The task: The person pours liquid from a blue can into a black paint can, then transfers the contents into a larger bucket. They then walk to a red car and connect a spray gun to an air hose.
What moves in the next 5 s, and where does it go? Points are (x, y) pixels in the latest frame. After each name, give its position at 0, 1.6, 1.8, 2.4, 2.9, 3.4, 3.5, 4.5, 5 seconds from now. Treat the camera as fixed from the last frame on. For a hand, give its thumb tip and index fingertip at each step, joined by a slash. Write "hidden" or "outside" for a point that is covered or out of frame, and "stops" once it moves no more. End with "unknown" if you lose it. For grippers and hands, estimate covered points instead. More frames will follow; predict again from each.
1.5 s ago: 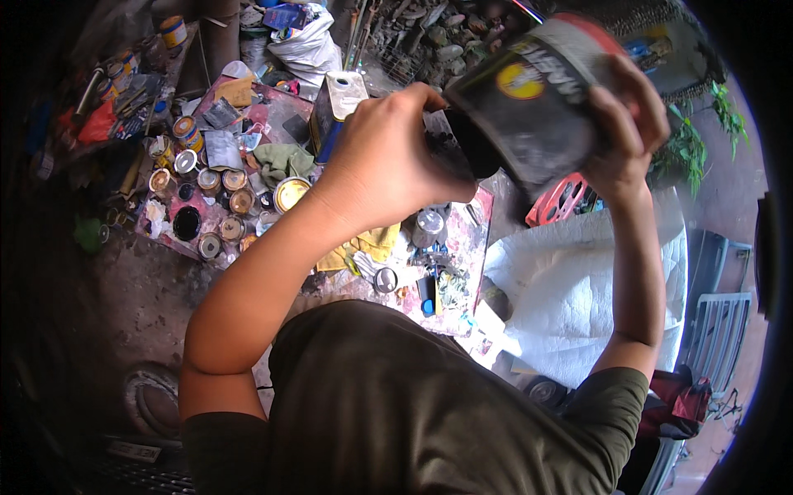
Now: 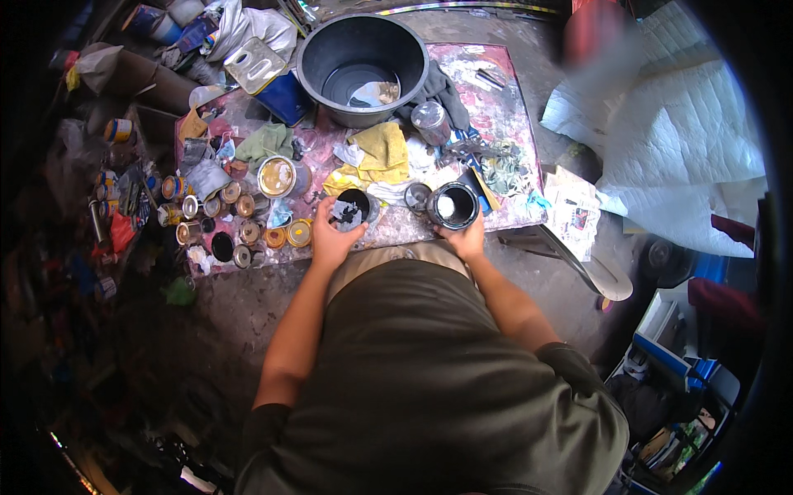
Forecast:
paper paint strainer: (344, 215) (340, 213) (336, 211) (340, 214) (329, 209) (350, 155) (352, 156) (331, 147) (327, 166)
left hand: (365, 226)/(337, 199) (345, 227)/(336, 202) (310, 194)/(309, 185) (332, 220)/(326, 213) (319, 209)/(318, 205) (336, 156)/(334, 154) (342, 156)/(339, 154) (329, 157)/(324, 157) (314, 162)/(315, 161)
right hand: (437, 229)/(466, 195) (392, 233)/(397, 197) (365, 230)/(366, 192) stops

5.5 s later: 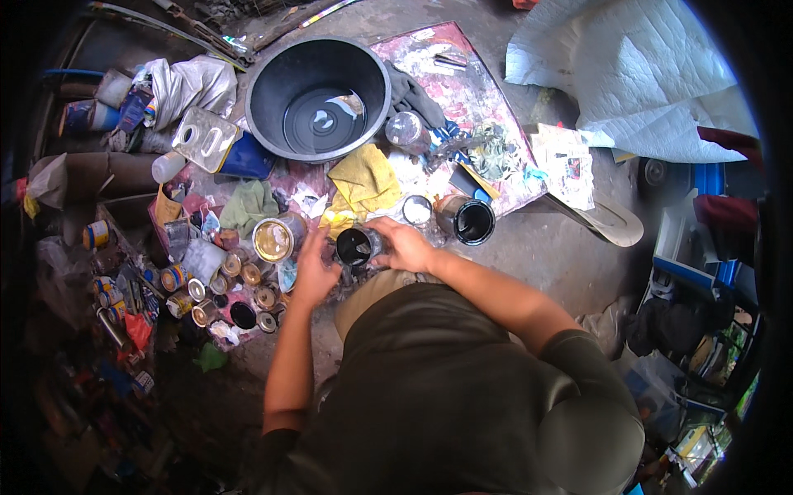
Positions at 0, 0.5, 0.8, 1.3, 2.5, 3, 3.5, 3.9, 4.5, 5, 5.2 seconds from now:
black paint can: (467, 219) (467, 219) (467, 219) (467, 219) (450, 196) (341, 268) (323, 256) (313, 259) stops
metal spray gun with cup: (356, 247) (359, 240) (374, 240) (373, 269) (337, 382) (343, 420) (350, 431) (320, 425) (290, 429) (261, 411) (255, 406)
silver spray gun cup lid: (416, 209) (410, 207) (406, 205) (379, 272) (331, 377) (336, 416) (345, 426) (316, 420) (287, 425) (257, 406) (251, 402)
round paint can lid: (243, 316) (243, 316) (243, 316) (243, 316) (243, 316) (243, 316) (243, 316) (243, 316) (239, 319) (305, 272) (326, 259)
left hand: (341, 260)/(328, 230) (355, 257)/(345, 241) (359, 257)/(350, 243) (365, 280)/(347, 266) (348, 390)/(341, 398) (350, 425)/(345, 430) (359, 435)/(354, 441) (327, 431)/(324, 436) (297, 435)/(293, 440) (266, 420)/(259, 421) (259, 415)/(251, 416)
right hand: (378, 265)/(367, 227) (414, 217)/(406, 178) (396, 220)/(402, 187) (393, 294)/(390, 272) (451, 211)/(479, 168) (353, 267)/(360, 223) (350, 258)/(362, 214) (304, 337)/(284, 322) (250, 328)/(232, 291) (306, 270)/(330, 240) (327, 264)/(349, 238)

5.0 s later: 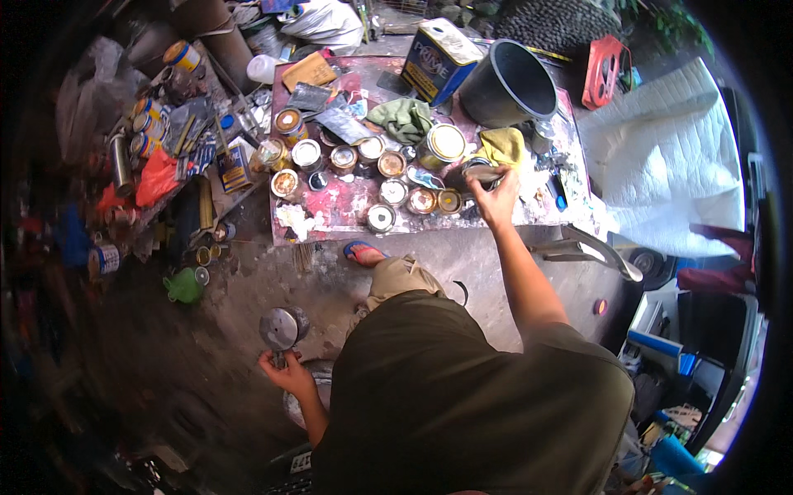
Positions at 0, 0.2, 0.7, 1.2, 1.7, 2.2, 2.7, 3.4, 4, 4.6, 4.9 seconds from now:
metal spray gun with cup: (283, 337) (283, 324) (282, 317) (277, 305) (227, 360) (182, 393) (168, 440) outside outside outside outside
silver spray gun cup lid: (279, 328) (280, 317) (280, 308) (275, 292) (217, 355) (172, 386) (157, 435) outside outside outside outside
round paint can lid: (484, 174) (482, 182) (481, 175) (464, 179) hidden hidden hidden hidden hidden hidden hidden
left hand: (285, 350)/(272, 350) (282, 338)/(268, 337) (283, 333)/(268, 331) (278, 321)/(263, 325) (228, 360)/(231, 373) (188, 405)/(189, 414) (181, 433)/(178, 426) (195, 494)/outside outside outside outside
right hand: (467, 181)/(496, 169) (463, 195)/(490, 184) (469, 189)/(483, 180) (382, 202)/(385, 199) (279, 350)/(247, 356) (217, 386)/(210, 384) (180, 436)/(175, 439) outside outside outside outside

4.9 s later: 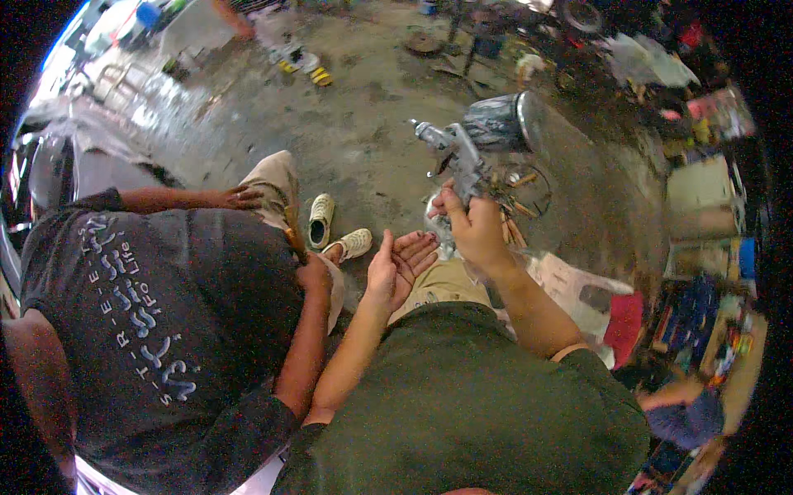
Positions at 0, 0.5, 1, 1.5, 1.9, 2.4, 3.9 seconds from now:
metal spray gun with cup: (471, 148) (359, 60) (283, 40) (203, 46) (170, 45) (143, 63) (139, 34)
silver spray gun cup lid: (529, 123) (392, 20) (299, 3) (209, 16) (175, 22) (145, 46) (141, 29)
left hand: (389, 230)/(417, 235) (376, 132)/(376, 136) (303, 75)/(302, 76) (222, 70)/(222, 67) (180, 69)/(181, 65) (152, 74)/(155, 71) (129, 34)/(128, 32)
right hand: (445, 191)/(438, 192) (352, 93)/(353, 96) (284, 58)/(288, 60) (201, 56)/(205, 58) (169, 54)/(171, 56) (141, 68)/(144, 70) (137, 41)/(140, 39)

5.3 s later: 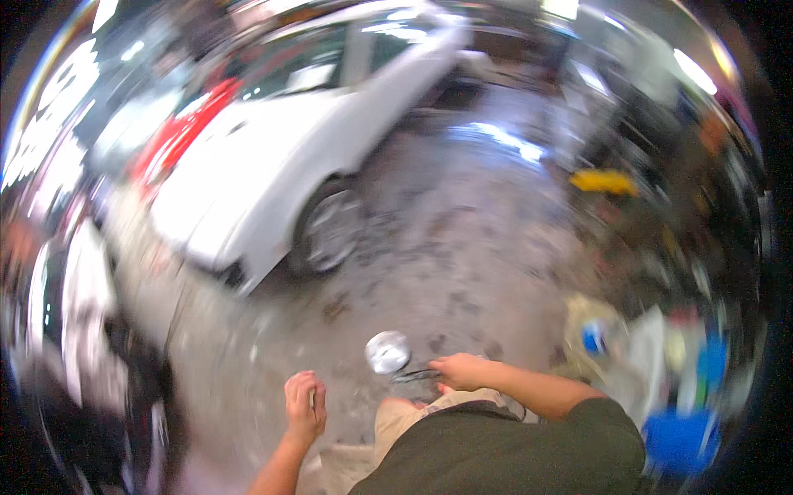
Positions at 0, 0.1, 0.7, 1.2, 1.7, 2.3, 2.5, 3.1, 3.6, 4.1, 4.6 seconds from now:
metal spray gun with cup: (399, 364) (375, 357) (217, 309) (152, 292) (140, 265) (129, 230) (128, 217) (117, 208) (108, 207) (104, 195) (104, 189)
silver spray gun cup lid: (388, 351) (366, 345) (210, 300) (148, 286) (139, 260) (128, 224) (128, 211) (117, 204) (107, 206) (101, 194) (101, 188)
left hand: (322, 388)/(316, 382) (282, 414)/(281, 417) (202, 398)/(206, 402) (214, 382)/(219, 386) (119, 333)/(124, 336) (142, 307)/(143, 310) (130, 291)/(131, 297) (117, 208)/(119, 211) (109, 207)/(110, 209) (105, 195)/(106, 196) (106, 189)/(106, 189)
right hand: (438, 382)/(431, 371) (410, 375)/(405, 366) (229, 314)/(230, 310) (161, 293)/(163, 289) (143, 269)/(146, 266) (130, 234)/(132, 232) (128, 224)/(130, 222) (117, 216)/(117, 214) (110, 207)/(111, 205) (106, 198)/(107, 200) (107, 190)/(109, 191)

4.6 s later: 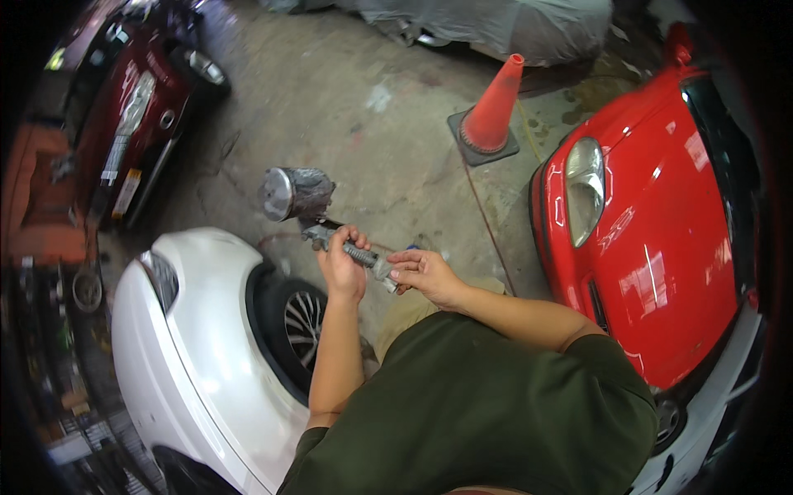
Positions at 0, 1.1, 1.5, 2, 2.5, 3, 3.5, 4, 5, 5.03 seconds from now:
metal spray gun with cup: (312, 215) outside (555, 16) (609, 22) (636, 22) (639, 8) (645, 2) (650, 1) hidden hidden
silver spray gun cup lid: (276, 194) outside (568, 22) (618, 26) (642, 24) (641, 6) (648, 1) (655, 1) hidden hidden
orange traffic cone: (491, 114) (495, 102) (507, 114) hidden hidden hidden hidden hidden hidden hidden
left hand: (344, 230)/(348, 232) outside (539, 7)/(547, 4) (603, 20)/(601, 19) (632, 19)/(624, 14) (639, 12)/(628, 8) (648, 5)/(638, 1) unknown
right hand: (390, 274)/(385, 267) (510, 87)/(521, 89) (501, 92)/(512, 101) (599, 99)/(604, 109) (641, 55)/(643, 61) (641, 14)/(642, 13) (641, 7)/(644, 8) (646, 4)/(649, 6) outside outside

